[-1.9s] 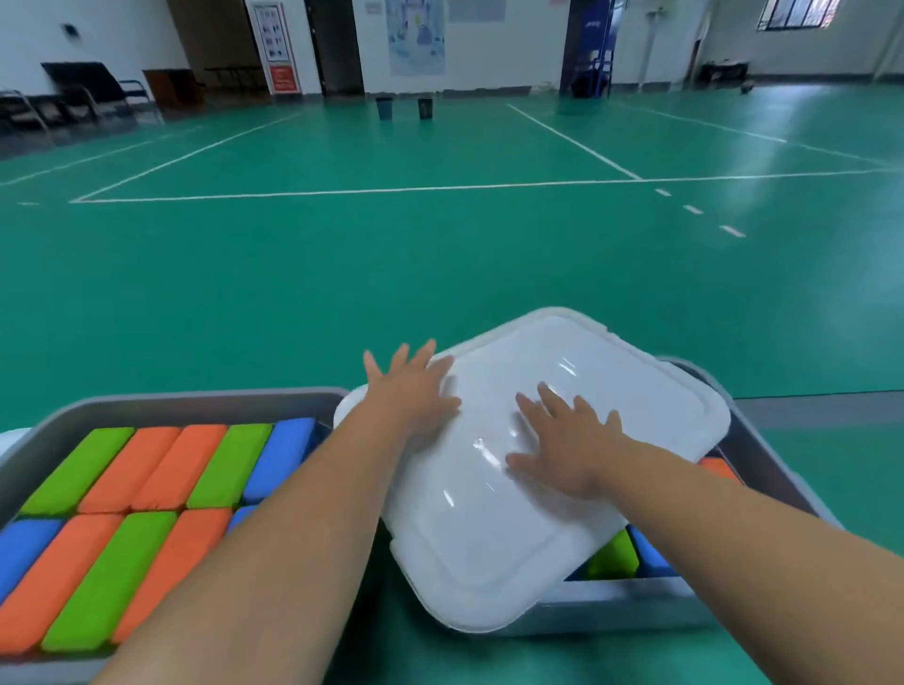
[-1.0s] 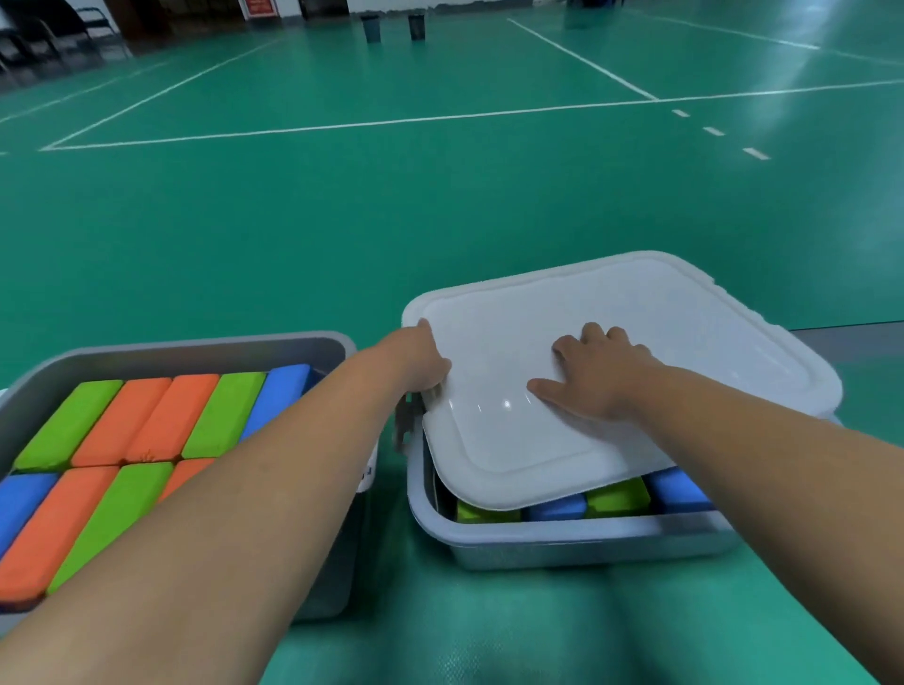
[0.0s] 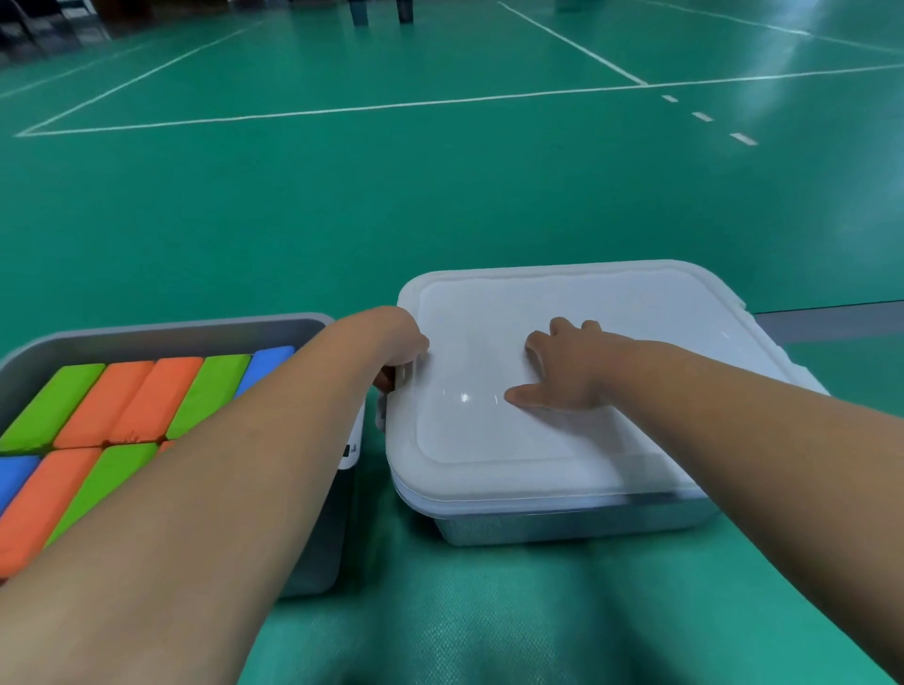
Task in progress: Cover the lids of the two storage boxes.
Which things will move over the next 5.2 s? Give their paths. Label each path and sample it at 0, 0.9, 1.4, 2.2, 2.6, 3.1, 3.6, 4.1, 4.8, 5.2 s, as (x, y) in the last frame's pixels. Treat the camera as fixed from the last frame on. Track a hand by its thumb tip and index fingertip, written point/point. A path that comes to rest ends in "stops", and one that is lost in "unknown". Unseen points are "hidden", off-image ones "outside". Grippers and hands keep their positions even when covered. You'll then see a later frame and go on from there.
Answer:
left hand: (412, 345)/(404, 367) (412, 367)/(395, 372) (432, 345)/(422, 344) (657, 425)/(638, 336) (659, 426)/(636, 339) (651, 413)/(634, 338) (374, 317)/(361, 329) outside outside outside
right hand: (508, 394)/(537, 355) (498, 399)/(521, 359) (527, 385)/(539, 356) (723, 335)/(780, 331) (745, 329)/(783, 354) (742, 344)/(756, 330) (429, 323)/(437, 314) (73, 357)/(113, 346) outside outside

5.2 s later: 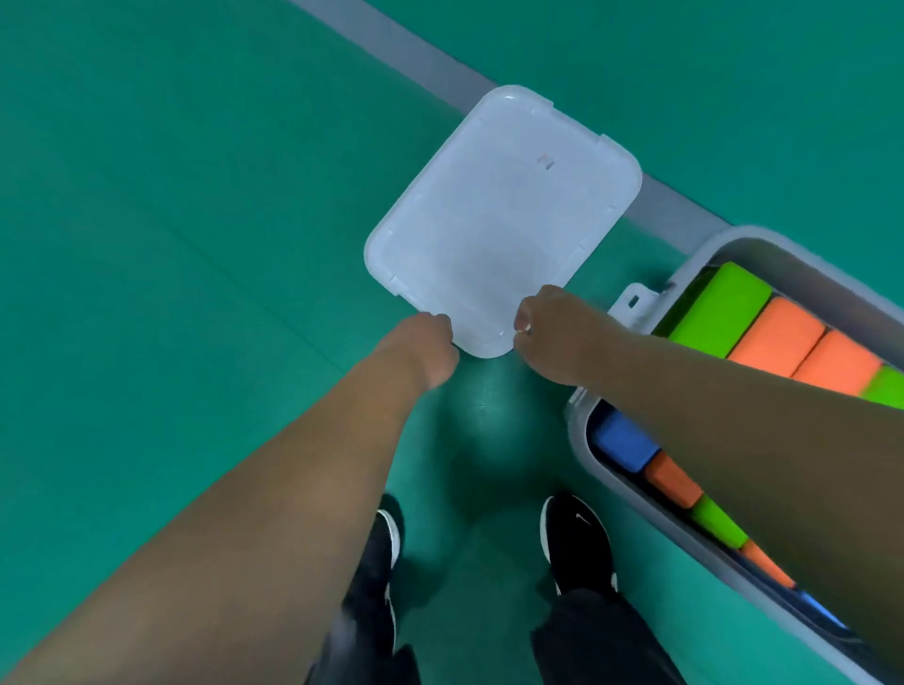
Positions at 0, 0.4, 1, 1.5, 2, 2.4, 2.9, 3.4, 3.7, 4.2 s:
white plastic box lid: (503, 219) (503, 219) (488, 248) (464, 138) outside outside (849, 412) (866, 449) (857, 454) (848, 466)
left hand: (438, 345)/(440, 347) (445, 364)/(462, 342) (443, 372)/(460, 359) (477, 151)/(476, 125) outside outside (734, 208)/(684, 217) (654, 311)/(659, 245) (661, 319)/(647, 262) (654, 368)/(625, 341)
right hand: (524, 337)/(528, 337) (517, 361)/(528, 360) (509, 361)/(515, 351) (552, 237)/(581, 135) outside (791, 116)/(876, 24) (742, 338)/(762, 277) (701, 404)/(754, 328) (691, 421)/(745, 342) (699, 441)/(761, 364)

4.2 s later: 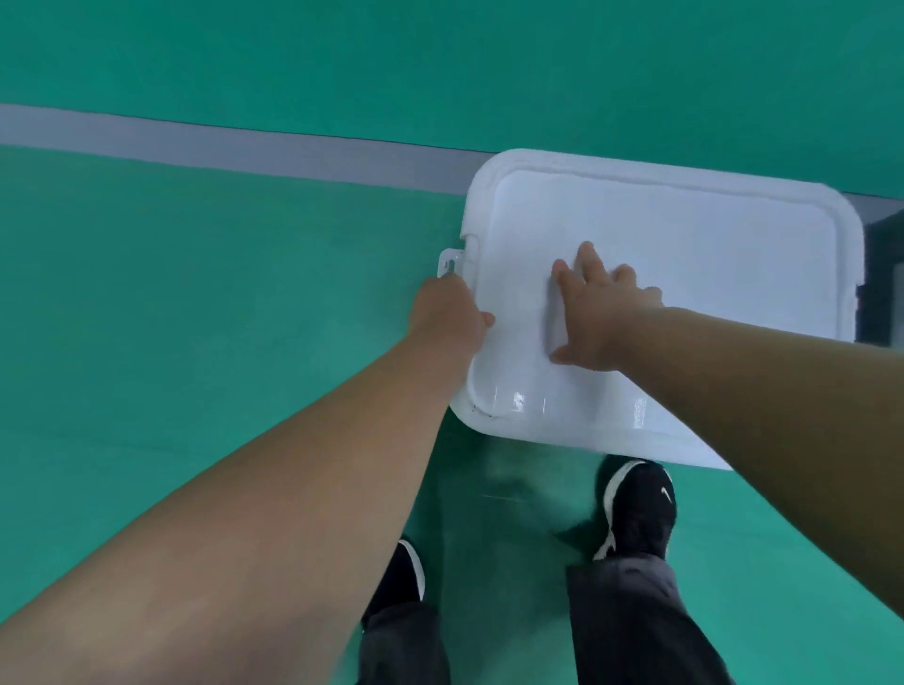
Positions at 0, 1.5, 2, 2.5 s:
left hand: (488, 312)/(456, 301) (666, 305)/(664, 264) (701, 344)/(726, 264) (725, 343)/(734, 262)
right hand: (550, 352)/(563, 263) (785, 298)/(793, 265) (813, 304)/(859, 261) (839, 300)/(879, 254)

